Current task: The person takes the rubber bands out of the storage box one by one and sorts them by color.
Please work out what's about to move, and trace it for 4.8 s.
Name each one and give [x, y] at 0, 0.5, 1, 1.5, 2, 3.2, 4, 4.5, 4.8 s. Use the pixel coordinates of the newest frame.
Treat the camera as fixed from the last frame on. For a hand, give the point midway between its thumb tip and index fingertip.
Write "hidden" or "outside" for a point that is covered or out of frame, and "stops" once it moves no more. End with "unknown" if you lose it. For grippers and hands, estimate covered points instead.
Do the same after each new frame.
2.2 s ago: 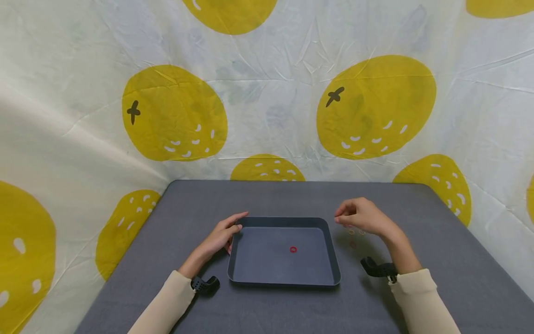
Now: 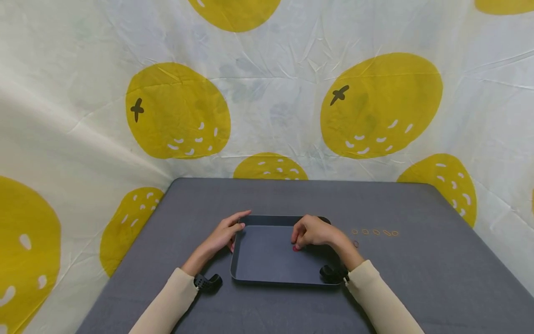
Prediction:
red rubber band: hidden [296, 246] [296, 246] [298, 244] [300, 240] [322, 230] [348, 234] [365, 238] [368, 241]
right hand: [302, 246] [303, 246] [304, 243] [304, 240] [306, 237] [328, 230] [355, 234] [373, 236] [377, 240]

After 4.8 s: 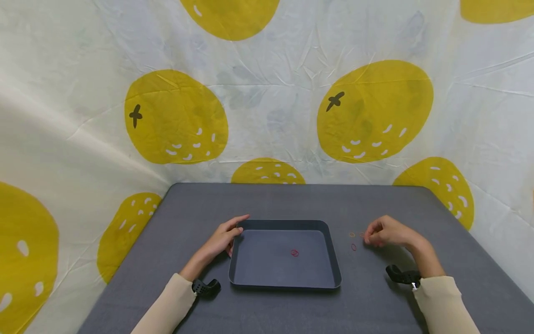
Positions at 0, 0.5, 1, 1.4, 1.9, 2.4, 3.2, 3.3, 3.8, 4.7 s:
right hand: [374, 243] [374, 248] [373, 250] [375, 248] [373, 243] [368, 238] [355, 235] [352, 235] [334, 232] [312, 227]

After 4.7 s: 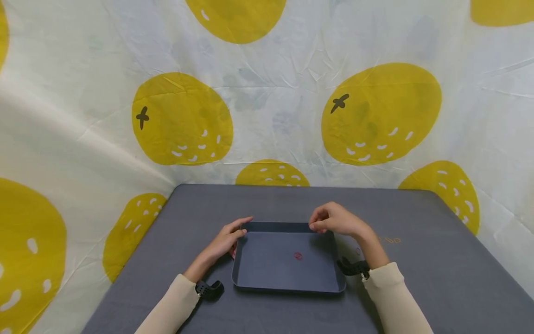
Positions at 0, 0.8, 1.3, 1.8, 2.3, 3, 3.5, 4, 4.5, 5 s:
red rubber band: hidden hidden hidden [298, 254] [297, 253] [298, 252] [299, 250] [303, 245] [307, 242] [314, 239]
right hand: [316, 229] [301, 246] [304, 252] [304, 254] [305, 253] [306, 251] [307, 249] [310, 245] [313, 240] [319, 238]

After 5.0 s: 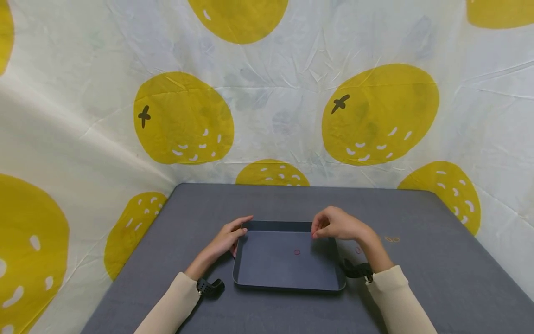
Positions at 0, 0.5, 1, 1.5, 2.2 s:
red rubber band: [314, 238] [323, 237] [341, 238] [349, 238] hidden
right hand: [319, 237] [329, 237] [348, 238] [357, 238] unknown

